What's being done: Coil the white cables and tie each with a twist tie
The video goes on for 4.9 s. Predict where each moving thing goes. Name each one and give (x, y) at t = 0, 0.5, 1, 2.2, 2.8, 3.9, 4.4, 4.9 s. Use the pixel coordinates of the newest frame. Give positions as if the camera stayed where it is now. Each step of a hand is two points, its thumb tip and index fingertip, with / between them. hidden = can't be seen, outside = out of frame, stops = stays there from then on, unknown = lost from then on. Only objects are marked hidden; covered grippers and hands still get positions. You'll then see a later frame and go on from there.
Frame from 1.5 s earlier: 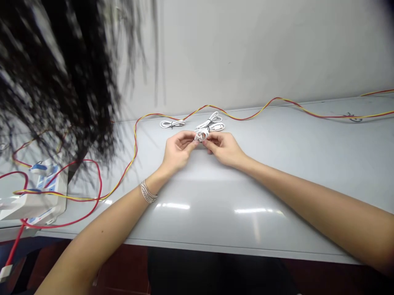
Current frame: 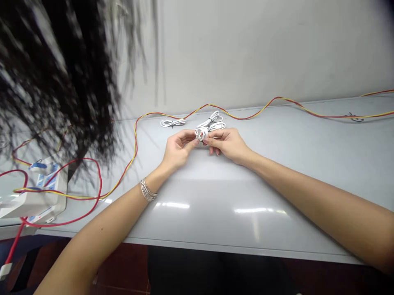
coiled white cable: (173, 123) (173, 123) (176, 123) (184, 130) (184, 132) (176, 131) (175, 129) (171, 129)
coiled white cable: (215, 126) (215, 126) (215, 126) (215, 126) (215, 126) (183, 126) stops
black twist tie: (197, 137) (197, 134) (203, 132) (208, 133) (202, 138) (207, 136) (200, 135) (195, 132)
left hand: (204, 140)/(200, 136) (200, 137)/(195, 134) (178, 134)/(177, 123) (187, 128)/(184, 126) (184, 130)/(186, 128) (178, 134)/(174, 129) (179, 131)/(172, 126) (198, 136)/(194, 137)
right hand: (200, 140)/(203, 143) (201, 138)/(204, 136) (209, 133)/(211, 130) (213, 137)/(213, 130) (211, 138)/(210, 135) (216, 135)/(210, 126) (210, 136)/(210, 133) (203, 138)/(202, 139)

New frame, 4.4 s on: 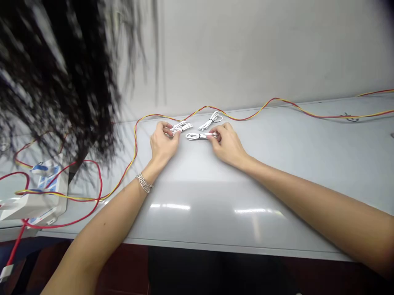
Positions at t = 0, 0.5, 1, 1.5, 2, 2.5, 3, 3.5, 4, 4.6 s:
left hand: (179, 132)/(172, 127) (197, 137)/(193, 138) (200, 142)/(193, 138) (201, 145)/(194, 140) (199, 145)/(193, 142) (200, 144)/(191, 142) (199, 143)/(193, 140) (199, 145)/(194, 140) (200, 144)/(196, 141) (199, 143)/(193, 139)
right hand: (209, 136)/(209, 134) (202, 139)/(201, 140) (202, 139)/(200, 138) (197, 144)/(198, 138) (200, 141)/(201, 142) (202, 145)/(203, 144) (204, 144)/(202, 137) (202, 142)/(199, 137) (204, 141)/(199, 136) (200, 142)/(202, 144)

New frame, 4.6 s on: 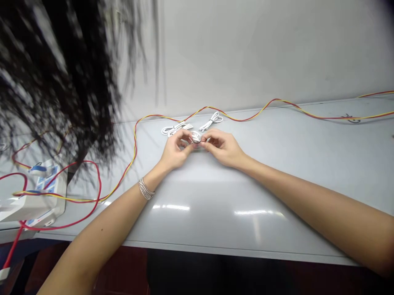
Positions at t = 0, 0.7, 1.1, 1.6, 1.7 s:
coiled white cable: (196, 137) (197, 144) (200, 144) (193, 137) (194, 136)
left hand: (200, 144)/(193, 140) (190, 141)/(198, 138) (195, 145)/(201, 143) (197, 143)/(194, 141) (196, 143)/(192, 140)

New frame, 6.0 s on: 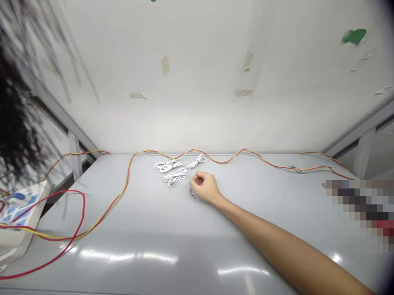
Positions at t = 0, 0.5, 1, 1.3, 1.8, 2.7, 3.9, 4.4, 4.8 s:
coiled white cable: (175, 176) (175, 176) (179, 177) (179, 172) (182, 177) (183, 176) (184, 177) (188, 179) (189, 178)
right hand: (193, 183)/(195, 186) (195, 179)/(198, 183) (193, 179)/(195, 182) (190, 177)/(193, 182) (186, 181)/(185, 172) (188, 178)/(184, 173) (187, 178)/(184, 174) (181, 190)/(183, 182) (185, 181)/(186, 181)

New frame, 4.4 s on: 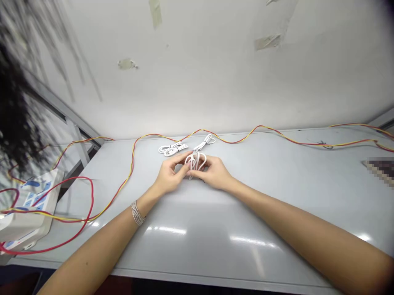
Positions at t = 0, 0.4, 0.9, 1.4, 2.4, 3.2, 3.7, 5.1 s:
left hand: (191, 164)/(194, 152) (187, 158)/(188, 151) (176, 150)/(181, 153) (178, 150)/(182, 160) (189, 158)/(190, 154) (193, 165)/(189, 162) (191, 162)/(190, 159) (194, 165)/(196, 158)
right hand: (187, 173)/(189, 164) (191, 164)/(193, 163) (197, 154)/(200, 155) (195, 156)/(198, 156) (192, 161)/(194, 160) (192, 162)/(190, 162) (191, 165)/(188, 161) (189, 169)/(189, 167)

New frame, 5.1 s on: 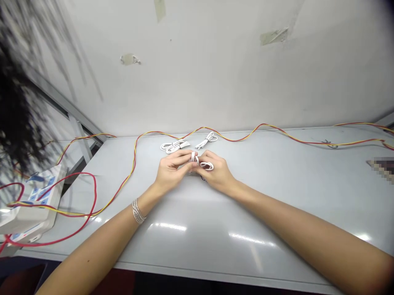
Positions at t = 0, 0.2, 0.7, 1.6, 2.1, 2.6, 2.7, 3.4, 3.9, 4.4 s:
coiled white cable: (198, 160) (198, 160) (195, 159) (193, 159) (191, 160) (191, 161) (191, 162) (190, 161) (185, 156) (183, 156)
left hand: (196, 163)/(199, 156) (196, 163)/(198, 157) (194, 160)/(195, 156) (194, 160)/(195, 159) (188, 153)/(187, 154) (187, 151)/(186, 154) (190, 155)/(190, 156) (193, 158)/(194, 159) (181, 146)/(180, 150) (183, 147)/(182, 149)
right hand: (191, 167)/(190, 165) (191, 168)/(191, 165) (191, 168)/(193, 164) (188, 170)/(190, 162) (199, 152)/(198, 150) (201, 150)/(203, 144) (196, 157)/(200, 149) (192, 164)/(192, 152) (199, 156)/(195, 143) (199, 157)/(200, 147)

